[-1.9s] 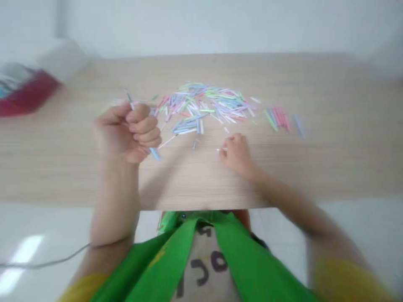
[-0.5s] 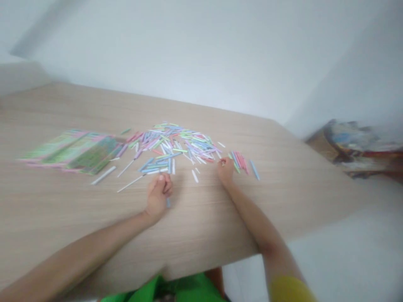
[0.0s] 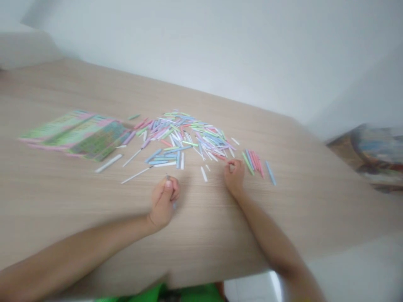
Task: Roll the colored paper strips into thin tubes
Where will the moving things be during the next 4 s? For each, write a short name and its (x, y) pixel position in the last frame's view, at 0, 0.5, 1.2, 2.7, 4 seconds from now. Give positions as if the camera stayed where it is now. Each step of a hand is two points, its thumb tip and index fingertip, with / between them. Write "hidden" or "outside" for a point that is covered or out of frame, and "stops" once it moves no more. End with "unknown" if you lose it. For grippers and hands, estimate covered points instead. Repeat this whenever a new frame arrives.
light blue pen barrel with white refill: (173, 195) (174, 201) (177, 203) (166, 181) (186, 200)
light blue tapered pen tube: hidden hidden hidden (212, 173) (214, 202)
left hand: (170, 179)/(175, 191) (176, 184)/(180, 194) (179, 196)/(181, 211) (167, 177)/(173, 184) (199, 204)/(196, 205)
right hand: (228, 165)/(227, 164) (202, 180)/(206, 176) (199, 168)/(204, 167) (216, 173)/(213, 172) (212, 198)/(219, 191)

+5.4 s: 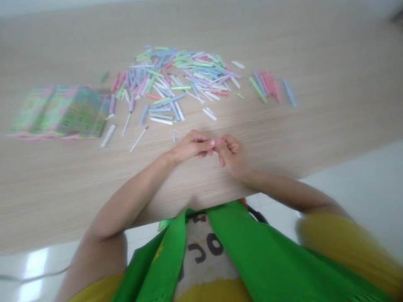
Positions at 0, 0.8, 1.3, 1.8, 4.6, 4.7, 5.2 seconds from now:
light blue tapered pen tube: (219, 145) (219, 135) (217, 144) (224, 142) (225, 133) (229, 130) (230, 129)
right hand: (217, 138)/(219, 151) (209, 139)/(212, 140) (216, 135)/(224, 143) (226, 131)/(229, 143) (211, 132)/(219, 141) (215, 129)/(221, 136) (221, 126)/(217, 132)

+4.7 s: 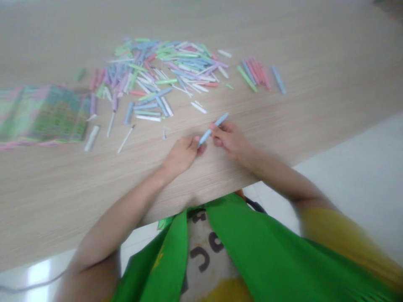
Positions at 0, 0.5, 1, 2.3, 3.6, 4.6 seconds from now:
light blue pen barrel with white refill: (201, 142) (196, 135) (199, 135) (194, 143) (187, 159) (197, 141)
light blue tapered pen tube: (219, 122) (220, 121) (221, 121) (209, 132) (208, 137) (212, 131)
left hand: (200, 134)/(201, 150) (200, 137)/(194, 138) (203, 137)/(199, 123) (199, 140)/(205, 146) (209, 150)/(206, 152) (202, 138)/(198, 138)
right hand: (204, 122)/(212, 129) (210, 119)/(207, 125) (208, 121)/(203, 126) (209, 124)/(208, 129) (208, 129)/(207, 136) (206, 123)/(213, 135)

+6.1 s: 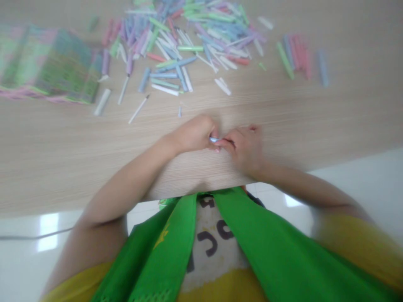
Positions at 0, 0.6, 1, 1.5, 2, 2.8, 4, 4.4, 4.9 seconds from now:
light blue pen barrel with white refill: (212, 139) (208, 120) (204, 104) (210, 120) (218, 118) (227, 129) (232, 134) (237, 132) (232, 126)
light blue tapered pen tube: (220, 141) (222, 126) (225, 114) (230, 122) (246, 109) (250, 111) (263, 122) (266, 115) (264, 117)
left hand: (221, 150)/(213, 144) (219, 124)/(217, 125) (208, 120)/(208, 95) (209, 120)/(205, 121) (213, 120)/(211, 129) (229, 132)/(227, 141) (228, 126)/(226, 142) (236, 124)/(233, 141) (230, 126)/(223, 138)
right hand: (220, 135)/(224, 143) (221, 131)/(221, 141) (235, 119)/(226, 119) (233, 114)/(239, 126) (261, 99)/(248, 107) (256, 97)/(251, 112) (261, 106)/(259, 126) (265, 99)/(259, 122) (267, 106)/(256, 120)

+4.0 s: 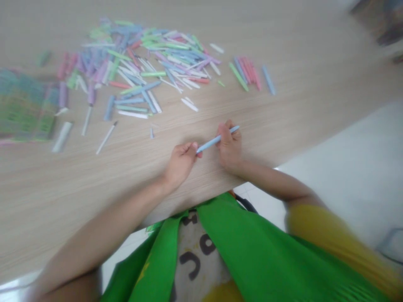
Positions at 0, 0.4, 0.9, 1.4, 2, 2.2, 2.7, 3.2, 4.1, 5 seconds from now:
light blue pen barrel with white refill: (203, 148) (207, 146) (201, 142) (191, 147) (191, 150) (191, 146) (190, 146) (181, 141) (169, 129) (181, 134)
light blue tapered pen tube: (227, 134) (228, 129) (226, 131) (216, 133) (210, 134) (211, 131) (215, 128) (231, 125) (218, 90) (196, 121)
left hand: (198, 142)/(199, 156) (204, 140)/(205, 155) (198, 142)/(196, 153) (200, 146)/(189, 153) (193, 151)/(196, 146) (194, 152)/(202, 134) (191, 144)/(189, 150) (182, 139)/(182, 148) (168, 127)/(175, 139) (182, 133)/(182, 137)
right hand: (221, 121)/(225, 138) (222, 116)/(224, 135) (225, 122)/(221, 133) (214, 125)/(211, 136) (211, 121)/(207, 136) (212, 119)/(207, 134) (214, 117)/(213, 129) (221, 112)/(227, 124) (211, 87)/(213, 91) (196, 114)/(197, 121)

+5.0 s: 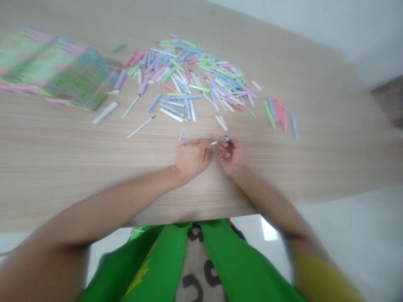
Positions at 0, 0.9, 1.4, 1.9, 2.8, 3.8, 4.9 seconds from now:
light blue pen barrel with white refill: (207, 146) (207, 147) (205, 149) (202, 150) (199, 172) (201, 156) (185, 160)
light blue tapered pen tube: (226, 139) (227, 141) (225, 142) (221, 144) (218, 148) (219, 147) (212, 156)
left hand: (210, 146)/(206, 149) (209, 147)/(202, 152) (209, 148)/(202, 154) (206, 151)/(211, 138) (216, 172)/(216, 134) (212, 158)/(215, 141) (214, 157)/(214, 157)
right hand: (227, 133)/(227, 140) (228, 139)/(229, 142) (220, 135)/(226, 143) (213, 145)/(215, 148) (212, 152)/(212, 159) (233, 140)/(225, 141) (216, 145)/(226, 157)

